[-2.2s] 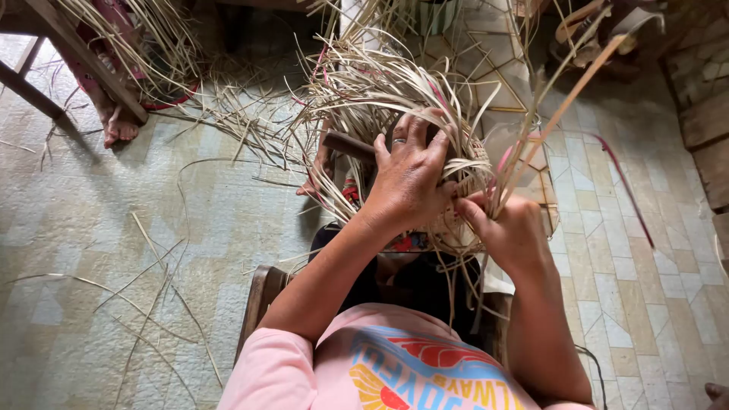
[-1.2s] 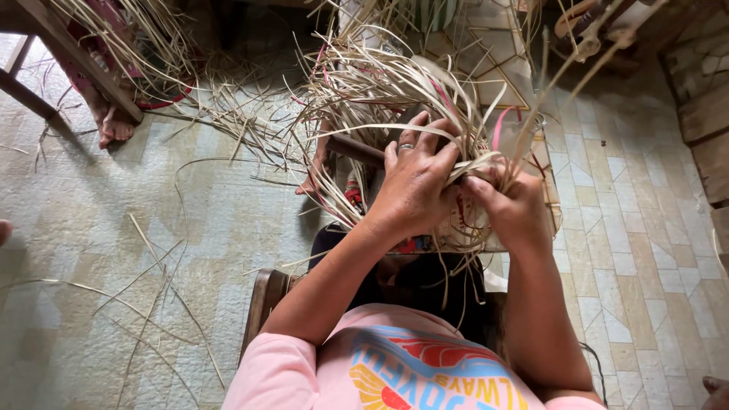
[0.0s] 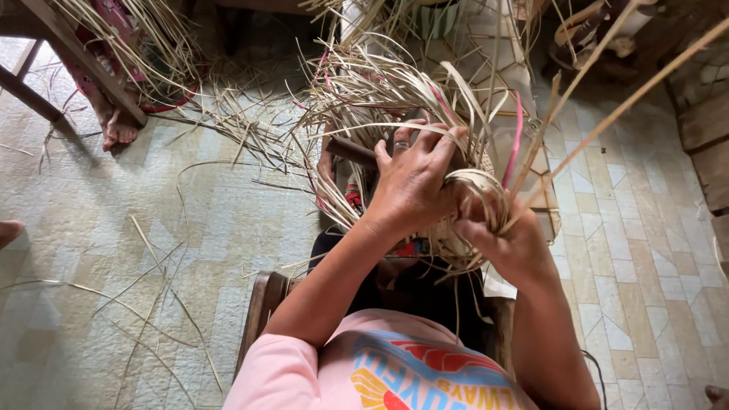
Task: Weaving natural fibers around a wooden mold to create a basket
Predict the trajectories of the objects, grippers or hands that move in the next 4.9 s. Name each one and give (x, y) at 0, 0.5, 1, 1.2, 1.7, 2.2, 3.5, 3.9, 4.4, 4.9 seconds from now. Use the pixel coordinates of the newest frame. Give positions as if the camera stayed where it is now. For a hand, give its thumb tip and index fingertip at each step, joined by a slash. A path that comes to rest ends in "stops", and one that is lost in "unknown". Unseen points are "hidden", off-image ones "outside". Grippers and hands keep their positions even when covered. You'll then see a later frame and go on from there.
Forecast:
left hand: (456, 194)/(461, 129) (463, 188)/(461, 147) (462, 181)/(467, 147) (458, 183)/(466, 146) (463, 190)/(483, 143) (462, 189)/(472, 117) (466, 181)/(476, 119) (462, 184)/(486, 121) (462, 191)/(488, 106) (465, 192)/(488, 99)
right hand: (457, 223)/(466, 212) (460, 205)/(475, 210) (473, 169)/(478, 178) (480, 171)/(490, 167) (473, 174)/(474, 169) (485, 214)/(496, 200) (481, 174)/(483, 187) (494, 171)/(491, 155) (486, 139)/(481, 137) (511, 195)/(521, 172)

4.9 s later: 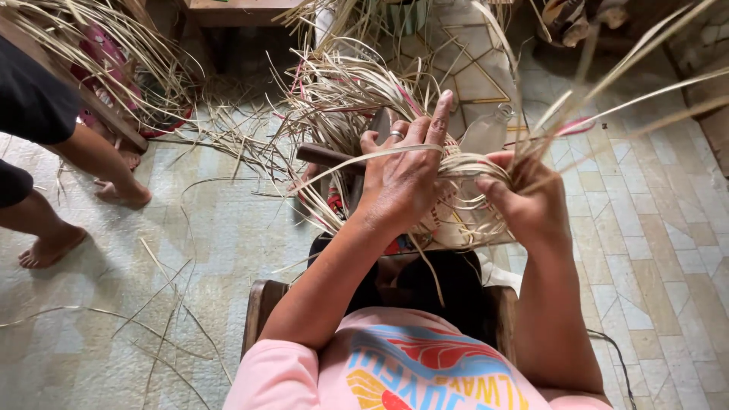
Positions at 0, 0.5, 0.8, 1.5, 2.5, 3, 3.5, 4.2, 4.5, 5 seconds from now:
left hand: (436, 187)/(444, 94) (457, 172)/(444, 94) (437, 164)/(436, 88) (439, 172)/(453, 81) (424, 171)/(461, 77) (450, 156)/(451, 157) (334, 55)/(304, 72) (383, 227)/(376, 223) (316, 226)/(310, 231) (407, 304)/(423, 299)
right hand: (480, 186)/(488, 161) (447, 168)/(450, 171) (453, 146)/(458, 133) (455, 162)/(456, 158) (494, 207)/(486, 190) (449, 217)/(463, 175) (519, 247)/(515, 260) (439, 185)/(441, 168) (447, 179)/(444, 169) (444, 140)/(434, 142)

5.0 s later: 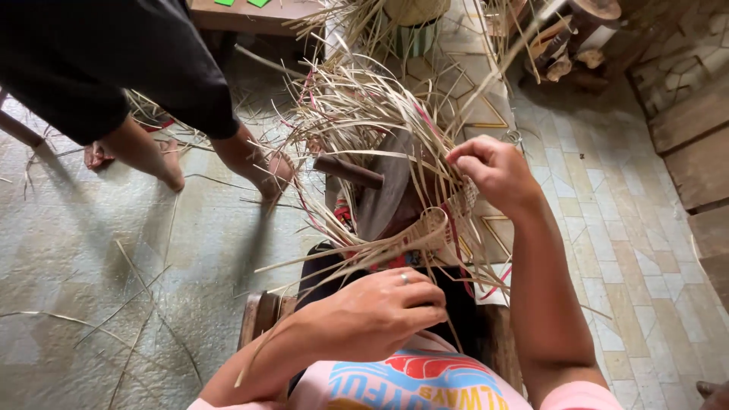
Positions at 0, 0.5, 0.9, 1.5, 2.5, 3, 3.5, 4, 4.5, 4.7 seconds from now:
partly woven straw basket on a wooden mold: (396, 178) (393, 177) (399, 176) (405, 178) (410, 181) stops
left hand: (430, 320)/(445, 316) (383, 160)/(384, 162) (399, 138)/(403, 137) (426, 154)/(428, 166) (447, 299)/(475, 293) (466, 231)/(483, 231) (456, 154)/(475, 123) (376, 287)/(365, 301) (467, 212)/(469, 193) (458, 213)/(469, 189)
right hand: (460, 161)/(448, 162) (455, 166)/(440, 162) (439, 156)/(436, 148) (457, 160)/(458, 167) (456, 188)/(475, 184) (475, 163)/(482, 177) (404, 268)/(423, 256) (471, 196)/(465, 181) (473, 196)/(469, 191) (474, 201)/(466, 189)

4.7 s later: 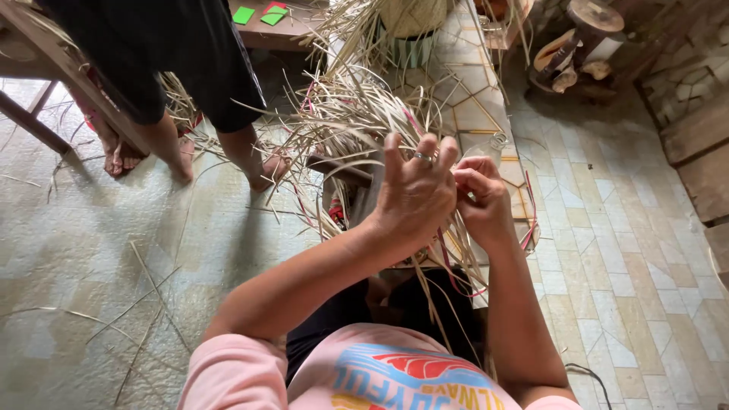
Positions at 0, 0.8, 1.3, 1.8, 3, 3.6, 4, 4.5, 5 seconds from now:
partly woven straw basket on a wooden mold: (390, 180) (380, 186) (382, 185) (376, 180) (380, 178) (375, 177) (381, 176) stops
left hand: (437, 206)/(447, 183) (455, 192)/(462, 191) (370, 105)/(391, 107) (413, 259)/(413, 263) (394, 227)/(386, 222) (376, 238)/(366, 234) (322, 227)/(320, 224) (391, 216)/(373, 202) (400, 216)/(384, 219)
right hand: (454, 196)/(445, 184) (452, 192)/(446, 189) (451, 191)/(450, 187) (441, 191)/(444, 193) (447, 186)/(442, 181) (406, 211)/(402, 206) (406, 211)/(402, 207) (405, 212)/(404, 206) (396, 193)/(393, 185)

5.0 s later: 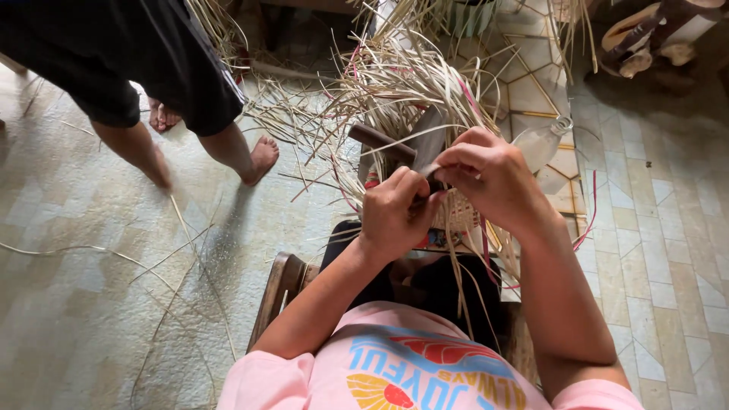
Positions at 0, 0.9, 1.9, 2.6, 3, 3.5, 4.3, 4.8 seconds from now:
left hand: (442, 196)/(425, 197) (436, 195)/(412, 199) (441, 193)/(420, 191) (441, 194)/(439, 127) (439, 197)/(452, 140) (444, 194)/(453, 138) (446, 195)/(458, 144) (448, 195)/(457, 136)
right hand: (441, 170)/(440, 161) (472, 223)/(459, 225) (448, 220)/(443, 220) (474, 182)/(488, 174) (450, 183)/(452, 179) (459, 219)/(470, 233) (451, 215)/(457, 219) (453, 168)/(449, 164)

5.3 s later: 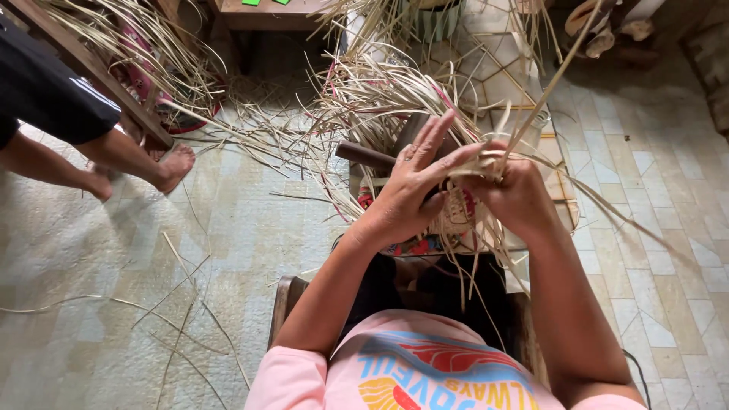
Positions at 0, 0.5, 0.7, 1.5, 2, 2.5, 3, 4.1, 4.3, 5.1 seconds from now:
left hand: (443, 196)/(478, 148) (445, 199)/(465, 133) (457, 201)/(468, 133) (449, 197)/(469, 133) (454, 196)/(464, 129) (457, 201)/(476, 137) (458, 199)/(469, 132) (457, 194)/(468, 128) (455, 196)/(466, 127) (462, 193)/(474, 120)
right hand: (468, 184)/(463, 180) (472, 178)/(478, 186) (468, 224)/(464, 204) (472, 203)/(474, 208) (467, 170)/(476, 179) (460, 172)/(469, 171) (480, 205)/(480, 192) (477, 212)/(485, 221) (483, 174)/(484, 177) (467, 164)/(467, 157)

